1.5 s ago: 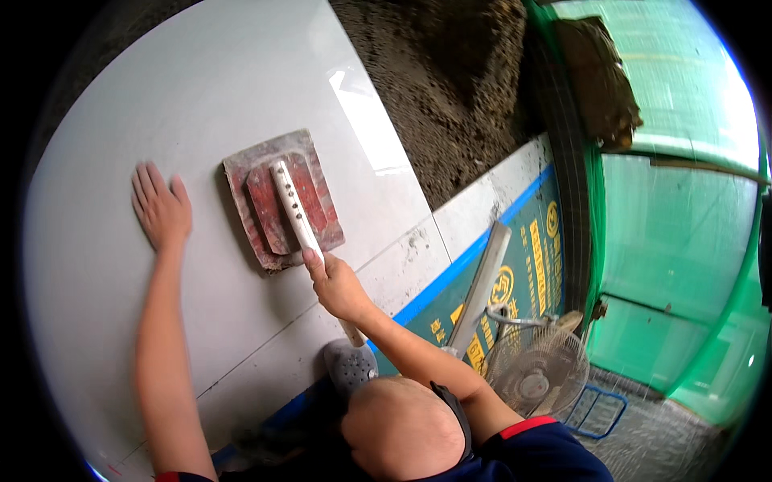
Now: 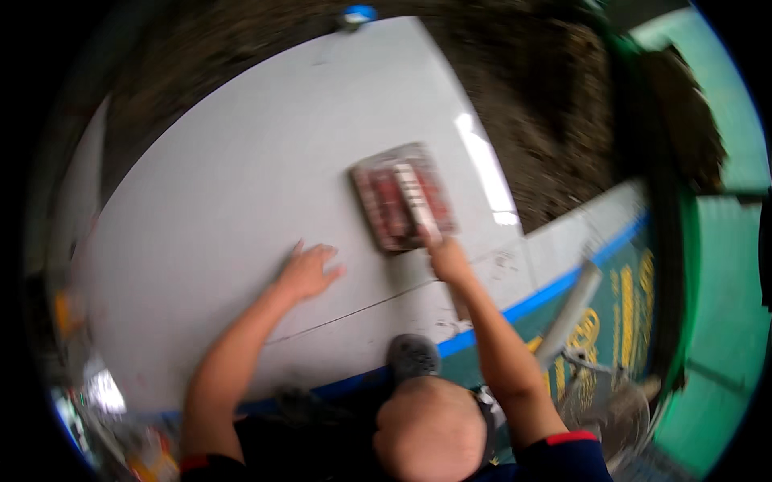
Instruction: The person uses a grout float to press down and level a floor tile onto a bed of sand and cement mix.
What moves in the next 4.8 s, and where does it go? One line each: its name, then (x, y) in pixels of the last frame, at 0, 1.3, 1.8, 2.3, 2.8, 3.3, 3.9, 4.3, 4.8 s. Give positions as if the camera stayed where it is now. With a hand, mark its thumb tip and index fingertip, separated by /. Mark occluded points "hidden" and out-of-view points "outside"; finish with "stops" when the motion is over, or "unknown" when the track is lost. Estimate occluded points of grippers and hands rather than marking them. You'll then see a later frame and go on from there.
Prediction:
red rubber grout float with pale handle: (407, 202) (254, 224) (276, 188) (219, 242) (94, 274) (116, 294) (102, 255) (125, 246) (167, 309)
left hand: (342, 274)/(330, 252) (221, 417)/(204, 406) (199, 392)/(190, 396) unknown
right hand: (424, 236)/(429, 247) (268, 223)/(295, 231) (295, 182)/(322, 198) (226, 254)/(243, 270) (96, 298)/(115, 303) (121, 304)/(136, 307) (105, 261)/(122, 269) (129, 241)/(139, 247) (168, 309)/(180, 316)

